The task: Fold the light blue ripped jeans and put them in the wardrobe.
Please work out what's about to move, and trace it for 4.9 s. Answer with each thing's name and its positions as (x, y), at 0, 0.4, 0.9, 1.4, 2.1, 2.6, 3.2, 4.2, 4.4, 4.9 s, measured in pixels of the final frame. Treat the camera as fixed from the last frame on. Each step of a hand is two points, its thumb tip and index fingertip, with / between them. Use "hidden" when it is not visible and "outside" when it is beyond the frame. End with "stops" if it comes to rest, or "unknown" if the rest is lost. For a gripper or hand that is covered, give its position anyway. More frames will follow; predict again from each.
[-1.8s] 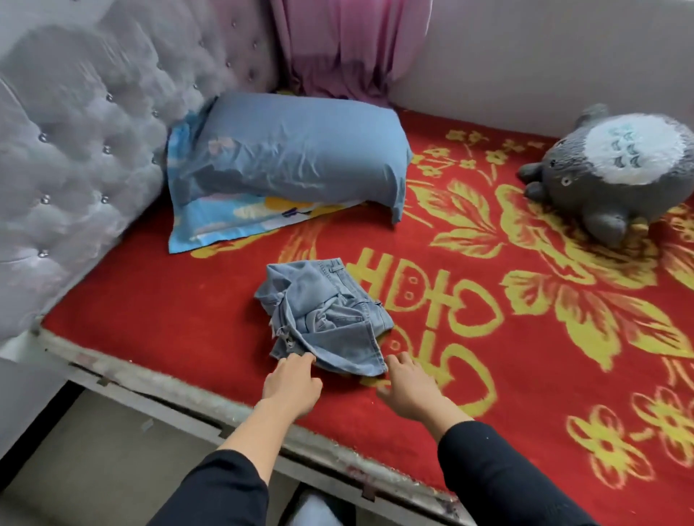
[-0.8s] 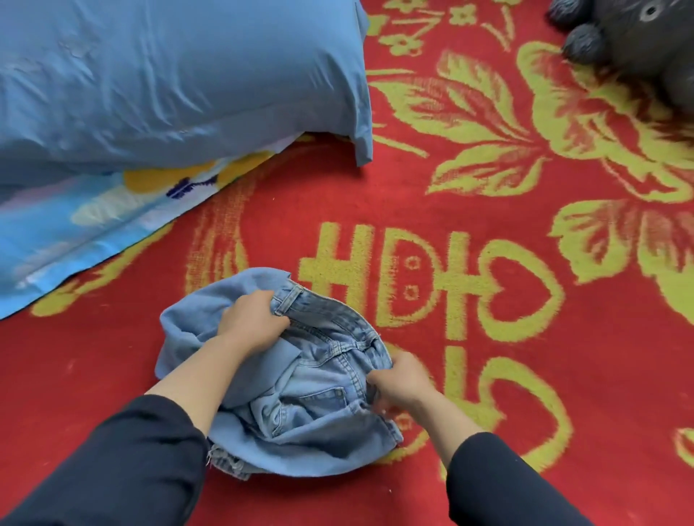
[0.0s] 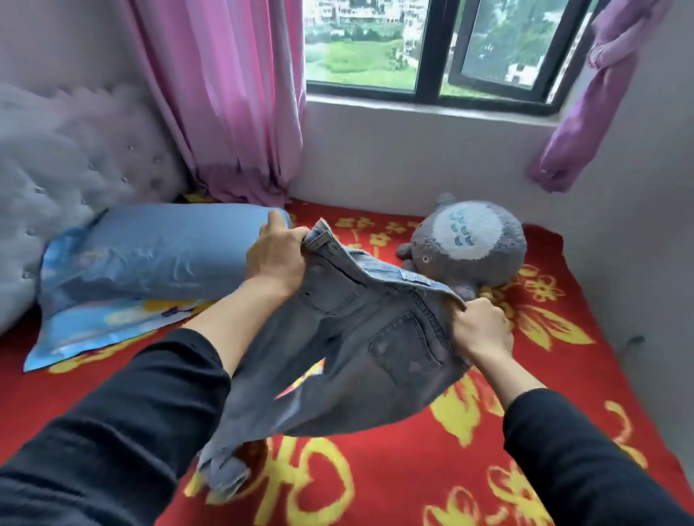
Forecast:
light blue ripped jeans: (342, 352) (375, 301) (411, 232) (413, 203) (405, 249) (361, 448) (343, 481) (354, 502) (358, 498) (357, 496)
left hand: (293, 240)/(306, 240) (324, 144)/(335, 151) (272, 44)/(269, 75) (363, 75)/(362, 98) (305, 234)/(314, 227) (287, 481)/(288, 490) outside outside outside outside
right hand: (450, 298)/(460, 318) (506, 294)/(511, 298) (650, 62)/(614, 96) (567, 90)/(550, 106) (549, 226)/(538, 208) (463, 523)/outside outside outside outside (443, 521)/(448, 521)

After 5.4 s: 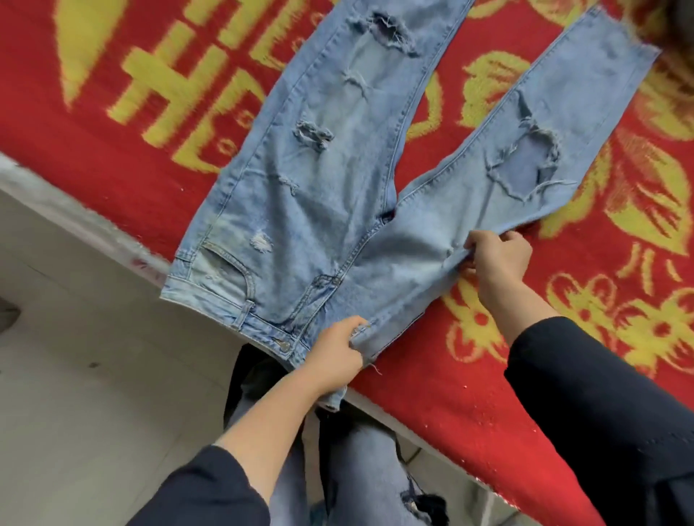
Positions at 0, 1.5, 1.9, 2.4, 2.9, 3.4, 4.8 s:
light blue ripped jeans: (374, 222) (344, 137) (379, 111) (388, 96) (366, 93) (351, 114) (258, 306)
left hand: (346, 353)/(375, 324) (296, 128)/(288, 89) (349, 74)/(337, 74) (352, 76)/(341, 82) (339, 54)/(347, 55) (324, 73)/(320, 66) (165, 417)/(164, 417)
right hand: (466, 242)/(482, 243) (396, 77)/(410, 71) (468, 15)/(469, 29) outside/(506, 2) outside (432, 62)/(438, 72) (240, 437)/(254, 436)

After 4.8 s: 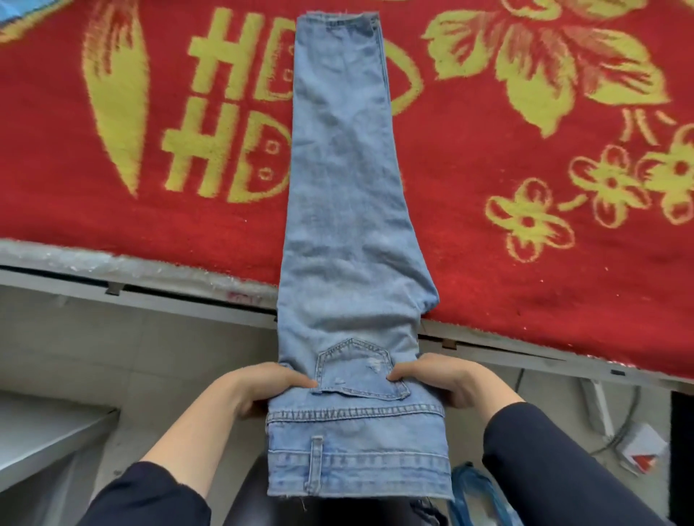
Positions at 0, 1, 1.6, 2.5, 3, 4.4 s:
light blue ripped jeans: (349, 277) (331, 36) (327, 5) (321, 10) (330, 13) (306, 143)
left hand: (321, 386)/(316, 392) (287, 36)/(314, 48) (340, 206)/(337, 170) (289, 218)/(297, 210) (303, 157)/(303, 156) (321, 220)/(320, 200)
right hand: (385, 380)/(392, 384) (403, 50)/(398, 48) (355, 211)/(356, 165) (387, 217)/(390, 219) (388, 153)/(396, 153) (377, 221)/(365, 200)

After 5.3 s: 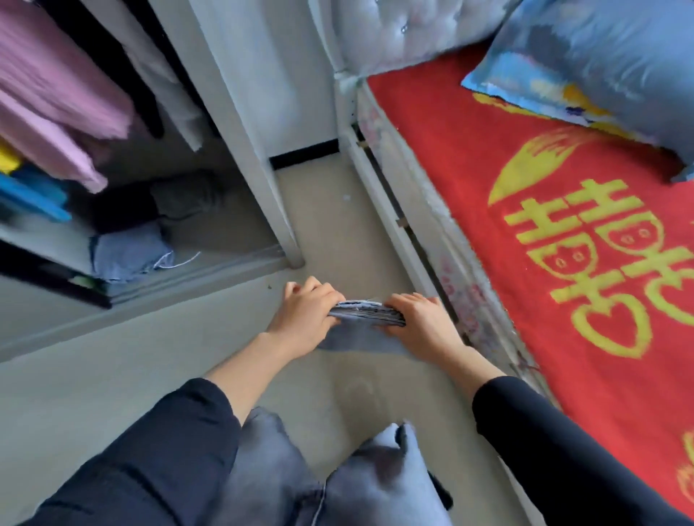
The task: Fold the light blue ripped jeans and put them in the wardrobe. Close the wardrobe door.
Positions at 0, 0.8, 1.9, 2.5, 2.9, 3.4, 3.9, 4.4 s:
light blue ripped jeans: (363, 325) (137, 272) (200, 234) (132, 210) stops
gray sliding wardrobe door: (33, 309) (33, 309) (33, 309) (33, 309) (33, 309) (33, 309) outside outside
left hand: (340, 314)/(346, 298) (111, 286)/(113, 274) (196, 266)/(187, 248) (92, 237)/(98, 234) outside outside outside outside
right hand: (379, 324)/(385, 314) (158, 275)/(151, 262) (213, 258)/(208, 242) (113, 233)/(109, 220) outside outside outside outside

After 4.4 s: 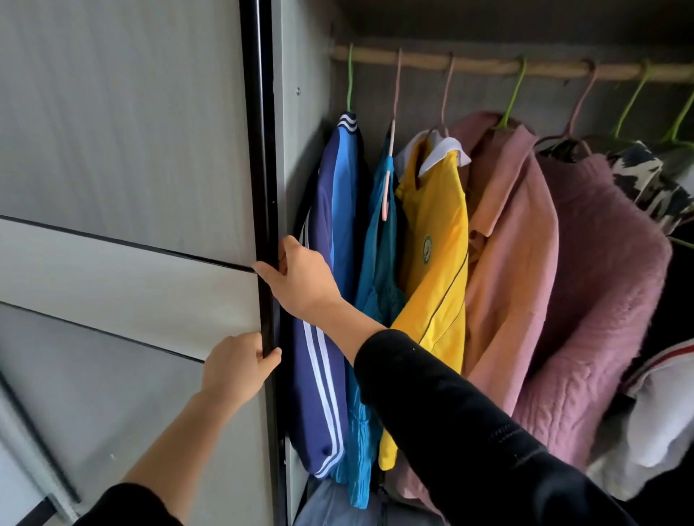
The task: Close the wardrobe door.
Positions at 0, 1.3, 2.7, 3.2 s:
gray sliding wardrobe door: (130, 287) (414, 344) (562, 379) (559, 376)
left hand: (276, 345)/(253, 362) (619, 440)/(603, 409) outside outside
right hand: (258, 260)/(280, 261) (687, 343)/outside outside outside

